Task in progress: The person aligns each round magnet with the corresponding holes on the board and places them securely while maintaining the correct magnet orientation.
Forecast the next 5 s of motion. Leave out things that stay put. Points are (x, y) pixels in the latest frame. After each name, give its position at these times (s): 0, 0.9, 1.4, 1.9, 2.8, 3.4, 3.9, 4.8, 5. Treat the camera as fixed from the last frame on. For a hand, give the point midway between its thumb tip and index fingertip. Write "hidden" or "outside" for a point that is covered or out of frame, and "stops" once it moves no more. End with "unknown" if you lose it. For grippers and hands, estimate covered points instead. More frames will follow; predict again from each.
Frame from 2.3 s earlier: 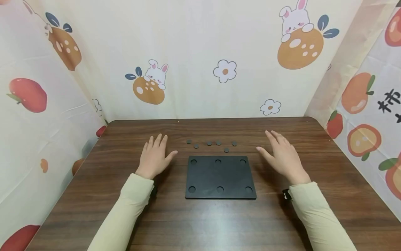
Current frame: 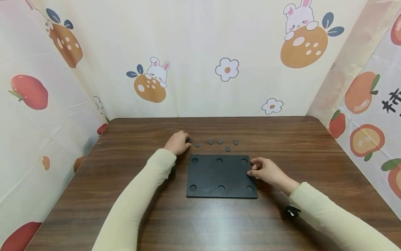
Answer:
small dark round magnet: (190, 141) (191, 141) (191, 141) (190, 142) (192, 147) (192, 154) (194, 159) stops
left hand: (191, 142) (191, 141) (190, 142) (189, 145) (191, 149) (191, 156) (193, 160) stops

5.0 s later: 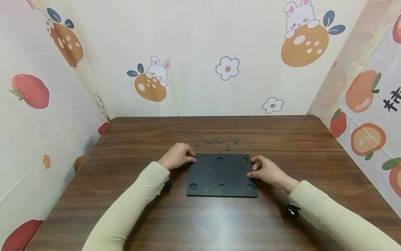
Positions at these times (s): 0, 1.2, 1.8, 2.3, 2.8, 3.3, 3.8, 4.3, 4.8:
left hand: (196, 161) (198, 154) (199, 144) (198, 144) (199, 145) (199, 145) (199, 145) (199, 146) (200, 149)

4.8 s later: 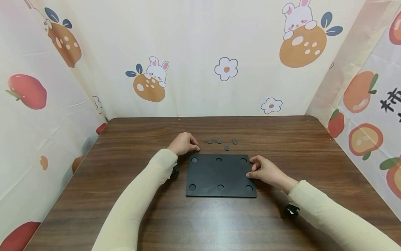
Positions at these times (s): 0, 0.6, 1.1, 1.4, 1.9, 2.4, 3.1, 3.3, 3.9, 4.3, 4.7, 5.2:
small dark round magnet: (199, 147) (197, 150) (197, 152) (197, 154) (195, 162) (193, 171) (193, 183) (193, 185) stops
left hand: (199, 149) (198, 151) (197, 154) (197, 156) (196, 164) (193, 174) (193, 186) stops

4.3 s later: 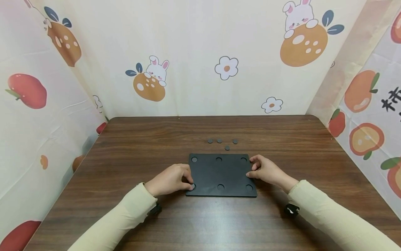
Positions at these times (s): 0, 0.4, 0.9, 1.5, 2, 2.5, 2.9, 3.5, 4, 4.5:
left hand: (193, 190) (193, 190) (194, 189) (196, 187) (200, 178) (204, 160) (209, 148) (210, 137) stops

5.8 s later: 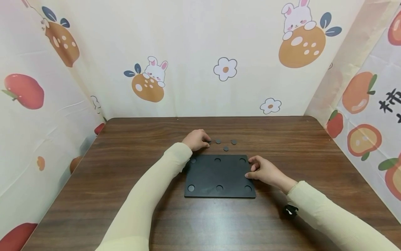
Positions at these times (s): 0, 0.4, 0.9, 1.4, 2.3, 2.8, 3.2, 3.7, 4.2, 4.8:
small dark round magnet: (210, 142) (209, 143) (209, 144) (211, 146) (219, 153) (219, 158) stops
left hand: (210, 144) (210, 145) (210, 146) (213, 146) (220, 155) (220, 160) stops

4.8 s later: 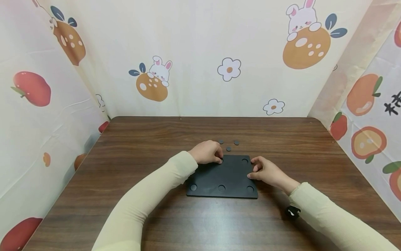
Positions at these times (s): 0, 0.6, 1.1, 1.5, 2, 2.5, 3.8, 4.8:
left hand: (223, 162) (216, 156) (201, 153) (193, 159) (192, 168) (192, 171) stops
right hand: (250, 170) (250, 170) (250, 170) (250, 170) (250, 170) (250, 170) (249, 149) (239, 137)

